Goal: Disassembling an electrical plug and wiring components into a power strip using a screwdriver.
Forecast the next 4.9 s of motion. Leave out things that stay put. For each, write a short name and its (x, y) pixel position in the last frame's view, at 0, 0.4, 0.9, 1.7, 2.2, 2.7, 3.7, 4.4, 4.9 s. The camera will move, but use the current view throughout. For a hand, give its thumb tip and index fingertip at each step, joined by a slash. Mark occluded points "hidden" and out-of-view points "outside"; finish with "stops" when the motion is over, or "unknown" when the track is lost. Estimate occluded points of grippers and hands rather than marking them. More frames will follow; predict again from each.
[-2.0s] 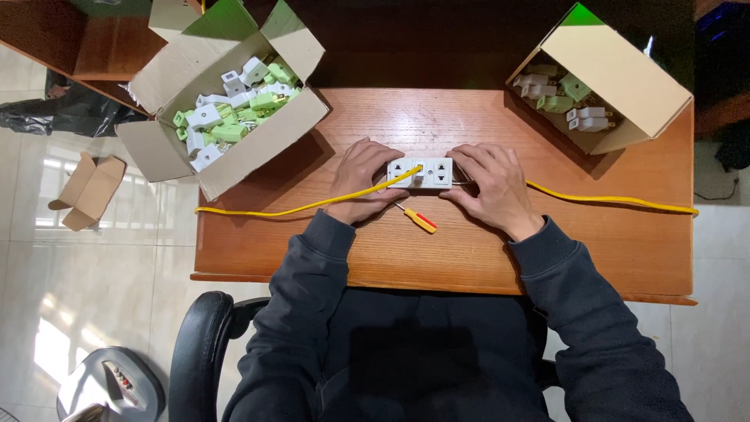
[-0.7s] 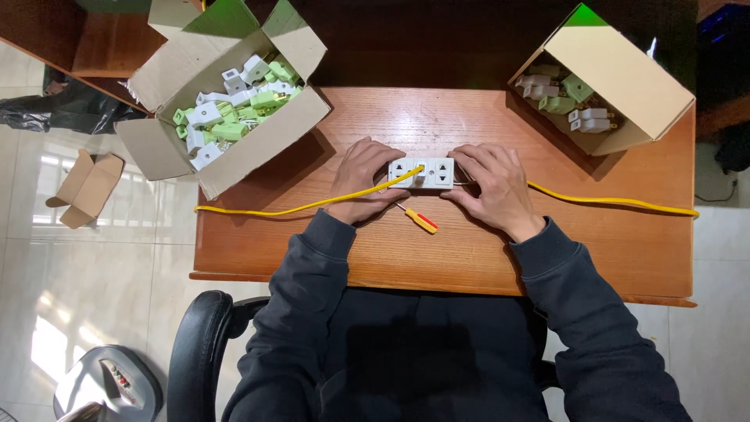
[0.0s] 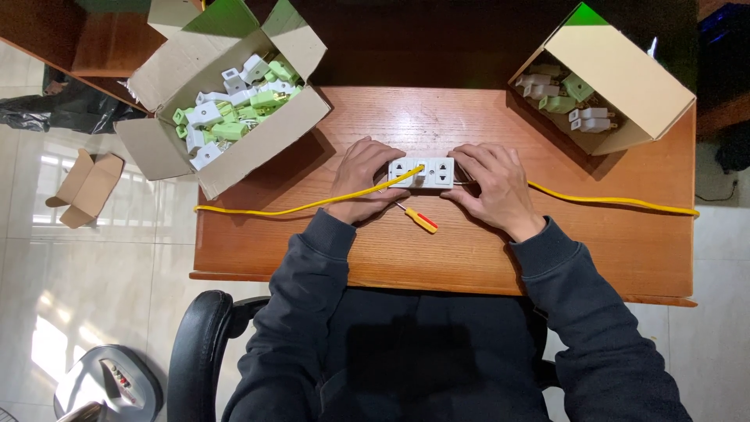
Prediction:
left hand: (406, 191)/(404, 155) (406, 192)/(404, 156) (406, 192)/(404, 156) (406, 192)/(404, 156) (406, 193)/(403, 156) (414, 191)/(407, 154) (434, 185)/(433, 161) stops

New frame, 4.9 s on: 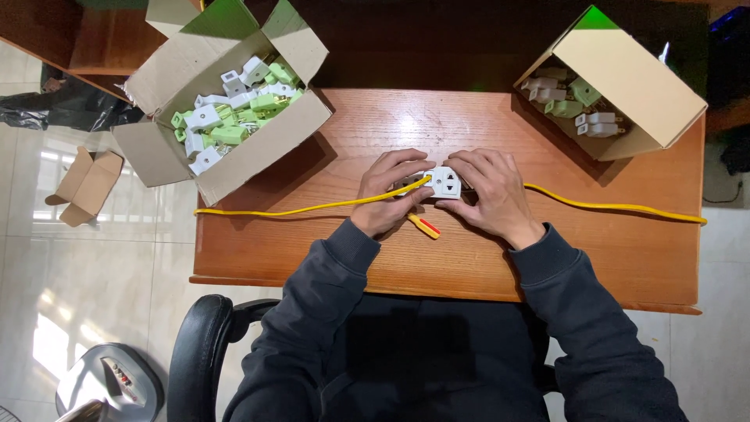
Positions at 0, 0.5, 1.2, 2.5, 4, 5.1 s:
white power strip: (432, 182) (433, 182) (434, 185) (499, 144) stops
white plug body: (429, 179) (428, 180) (428, 183) (394, 194) (386, 189) (408, 189)
yellow and red screwdriver: (423, 224) (423, 224) (423, 224) (423, 224) (419, 223) (453, 206)
yellow plug cable: (314, 207) (315, 209) (315, 211) (292, 203) (290, 216) (297, 215)
left hand: (434, 191)/(434, 163) (432, 191)/(433, 169) (436, 193)/(434, 175) (387, 210)/(382, 190) (375, 189)/(392, 170) (411, 203)/(406, 190)
right hand: (437, 203)/(444, 164) (437, 204)/(444, 164) (437, 203)/(446, 170) (487, 176)/(520, 140) (413, 246)/(416, 213) (450, 214)/(456, 202)

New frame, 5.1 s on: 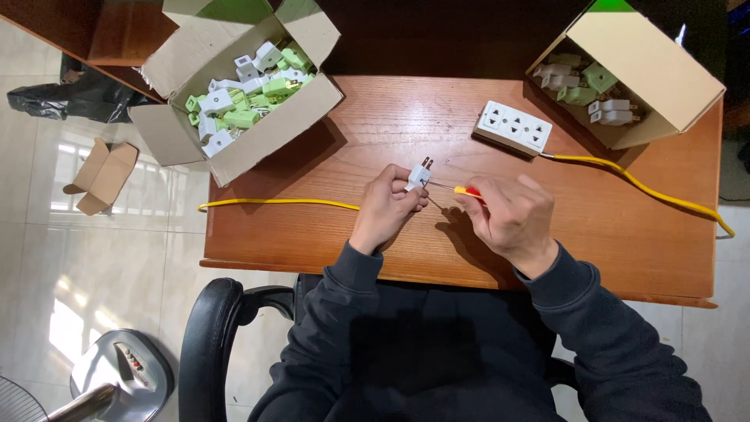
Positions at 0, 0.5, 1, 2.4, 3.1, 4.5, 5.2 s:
yellow and red screwdriver: (463, 191) (465, 190) (463, 187) (465, 194) (465, 193) (472, 176) (469, 161)
left hand: (420, 189)/(416, 177) (424, 189)/(420, 183) (425, 189)/(420, 183) (424, 189)/(419, 182) (424, 190)/(420, 182) (417, 183)/(413, 168) (424, 188)/(425, 163)
right hand: (460, 198)/(467, 188) (463, 197)/(466, 184) (449, 203)/(450, 164) (464, 199)/(463, 160) (464, 196)/(459, 168) (476, 179)/(473, 169) (464, 178)/(469, 160)

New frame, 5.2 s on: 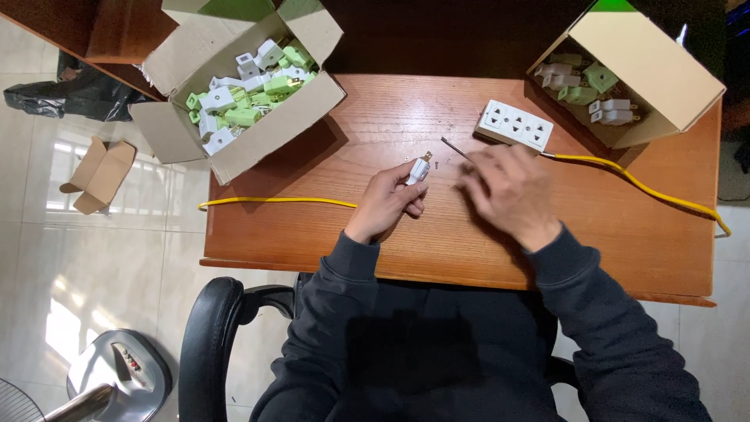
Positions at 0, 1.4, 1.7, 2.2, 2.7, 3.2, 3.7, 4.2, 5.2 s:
white plug body: (418, 171) (425, 177) (424, 178) (411, 191) (412, 181) stops
yellow and red screwdriver: (470, 161) (459, 138) (459, 138) (482, 168) (468, 188) (459, 191) (459, 190) (459, 192) (467, 187)
left hand: (425, 187)/(426, 162) (418, 177)/(426, 163) (427, 186)/(427, 164) (410, 172)/(414, 158) (407, 171)/(410, 163) (411, 175)/(412, 162) (410, 173)/(411, 158) (410, 173)/(411, 159) (417, 180)/(417, 172)
right hand: (465, 177)/(469, 160) (431, 171)/(429, 166) (433, 176)/(432, 161) (482, 187)/(483, 164) (476, 194)/(468, 186) (468, 197)/(460, 187) (467, 198)/(460, 186) (471, 201)/(460, 188) (466, 187)/(465, 181)

